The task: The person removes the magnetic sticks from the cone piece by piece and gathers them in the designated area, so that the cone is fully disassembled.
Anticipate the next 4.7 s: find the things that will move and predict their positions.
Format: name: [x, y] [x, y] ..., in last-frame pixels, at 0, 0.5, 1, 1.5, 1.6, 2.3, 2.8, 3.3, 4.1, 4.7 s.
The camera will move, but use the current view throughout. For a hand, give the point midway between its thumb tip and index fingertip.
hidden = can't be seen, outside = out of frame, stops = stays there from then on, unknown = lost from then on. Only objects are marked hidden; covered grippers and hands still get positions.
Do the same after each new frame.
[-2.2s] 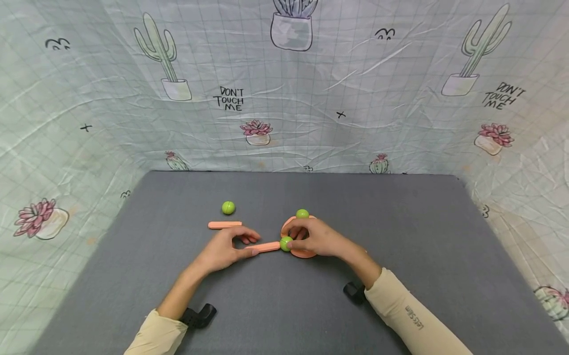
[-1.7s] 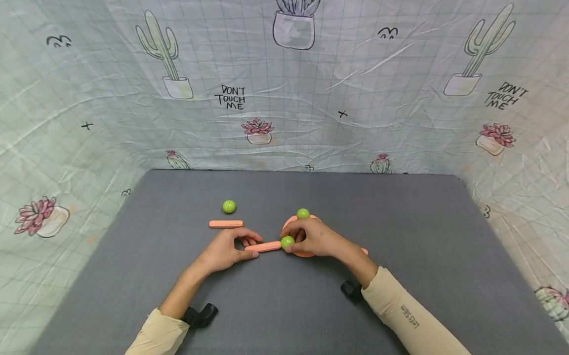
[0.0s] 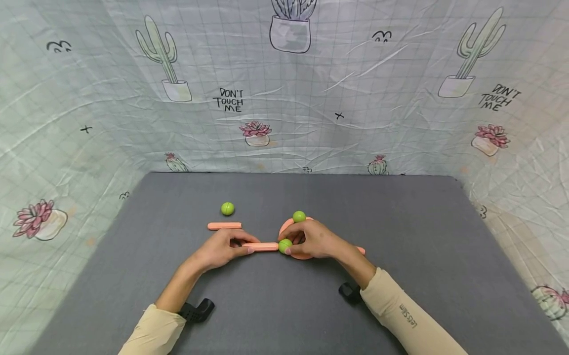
straight pink magnetic stick: [260, 247] [255, 245] [244, 242] [232, 241] [229, 240] stops
straight pink magnetic stick: [361, 249] [361, 249] [361, 249] [361, 249] [361, 249] [361, 249] [361, 249] [361, 249] [361, 249] [348, 242]
left hand: [255, 248] [249, 247] [238, 244] [225, 244] [222, 243] [216, 242] [218, 239] [244, 232] [286, 237] [305, 241]
right hand: [281, 248] [281, 248] [282, 248] [284, 248] [284, 248] [284, 248] [298, 232] [319, 227] [334, 239] [337, 245]

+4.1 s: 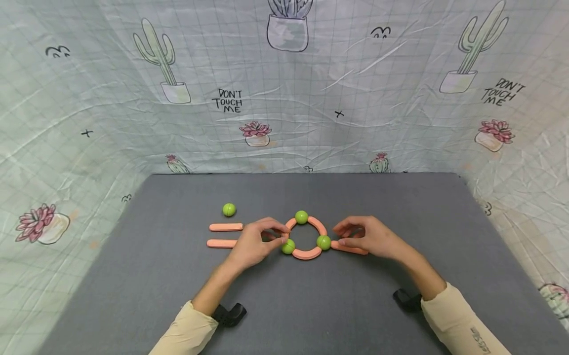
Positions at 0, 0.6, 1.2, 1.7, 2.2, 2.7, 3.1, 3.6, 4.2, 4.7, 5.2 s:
straight pink magnetic stick: [349, 248] [346, 245] [345, 245] [347, 245] [348, 245] [353, 237] [363, 225] [370, 215] [374, 211] stops
left hand: [287, 238] [306, 241] [322, 245] [325, 244] [326, 245] [325, 244] [325, 245] [325, 245] [325, 245] [323, 244] [319, 249]
right hand: [336, 239] [339, 245] [341, 247] [343, 246] [345, 247] [350, 239] [360, 225] [369, 214] [373, 209] [373, 208] [367, 202]

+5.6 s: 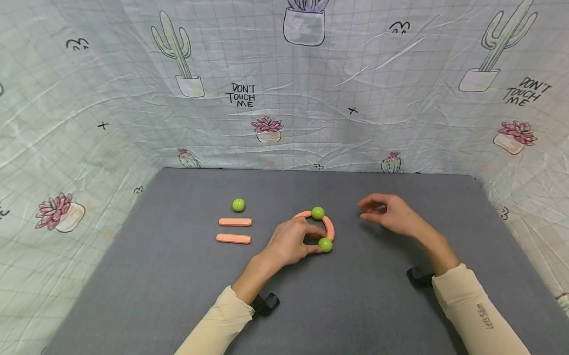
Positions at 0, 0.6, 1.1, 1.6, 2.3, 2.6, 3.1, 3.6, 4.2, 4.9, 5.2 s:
green magnetic ball: [317, 213] [321, 214] [322, 215] [324, 217] [323, 219] [323, 219] [326, 221] [326, 221] [326, 221] [322, 226] [321, 227]
green magnetic ball: [325, 245] [319, 244] [316, 245] [315, 246] [302, 248] [296, 252] [286, 255] [285, 256] [285, 256] [286, 269] [288, 272]
curved pink magnetic stick: [330, 227] [329, 230] [327, 232] [328, 235] [335, 232] [338, 231] stops
curved pink magnetic stick: [311, 249] [304, 243] [302, 243] [302, 243] [290, 240] [285, 243] [281, 241] [281, 245] [281, 245] [277, 255] [279, 257]
left hand: [325, 247] [319, 247] [317, 250] [316, 251] [304, 251] [298, 255] [288, 260] [304, 228] [316, 224] [321, 227] [321, 228]
right hand: [359, 213] [330, 238] [321, 245] [321, 245] [330, 246] [334, 244] [339, 241] [337, 227] [335, 232] stops

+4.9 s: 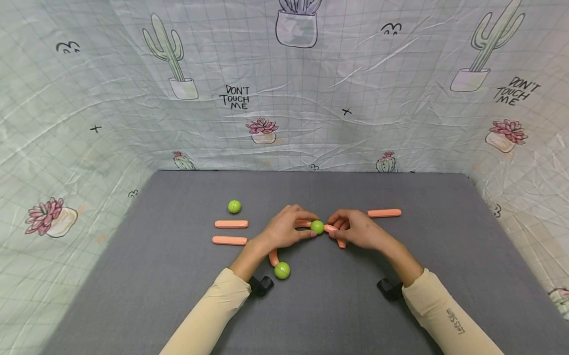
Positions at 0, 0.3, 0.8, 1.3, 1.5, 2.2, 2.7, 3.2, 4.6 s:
curved pink magnetic stick: [336, 234] [337, 234] [341, 237] [355, 234] [360, 234] [380, 234] [396, 232] [397, 231] [406, 232]
right hand: [327, 231] [327, 233] [330, 233] [343, 232] [351, 236] [371, 236] [384, 233] [398, 232] [399, 235]

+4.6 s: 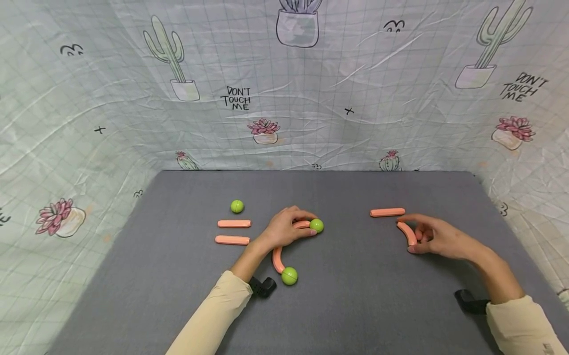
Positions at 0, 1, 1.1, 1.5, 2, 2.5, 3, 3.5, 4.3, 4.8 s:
green magnetic ball: [317, 226] [317, 227] [317, 227] [317, 227] [317, 226] [317, 227] [317, 228] [319, 229] [321, 223] [310, 212]
left hand: [316, 226] [309, 227] [308, 227] [302, 227] [300, 227] [299, 228] [299, 229] [302, 229] [299, 231] [294, 237]
right hand: [403, 235] [398, 223] [393, 220] [366, 218] [338, 224] [320, 226] [312, 231] [314, 231] [316, 224] [306, 213]

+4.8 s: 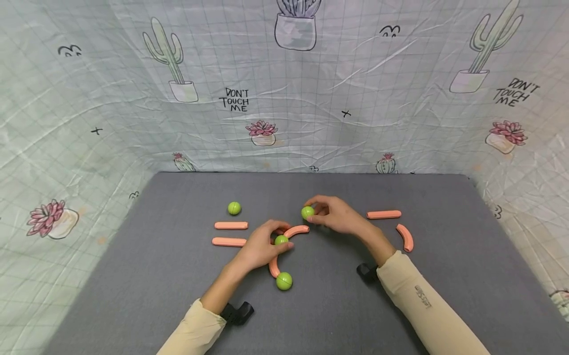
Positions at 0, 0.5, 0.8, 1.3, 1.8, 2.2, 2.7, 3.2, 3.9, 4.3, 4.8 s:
green magnetic ball: [282, 242] [281, 242] [282, 242] [281, 243] [281, 243] [281, 243] [281, 241] [283, 240] [288, 236] [290, 234] [292, 234]
green magnetic ball: [308, 213] [297, 212] [292, 210] [279, 206] [269, 207] stops
green magnetic ball: [284, 281] [284, 281] [284, 281] [284, 281] [284, 281] [284, 281] [281, 280] [282, 279] [272, 271] [271, 267] [272, 265]
curved pink magnetic stick: [297, 230] [297, 229] [297, 229] [297, 231] [298, 232] [297, 231] [297, 230] [297, 230] [305, 231] [307, 231] [310, 234]
curved pink magnetic stick: [273, 265] [273, 265] [273, 265] [273, 265] [273, 265] [273, 265] [271, 264] [273, 263] [273, 253] [278, 240] [279, 238]
right hand: [304, 215] [294, 214] [288, 210] [276, 208] [268, 207] [266, 206] [277, 207] [295, 222] [304, 235] stops

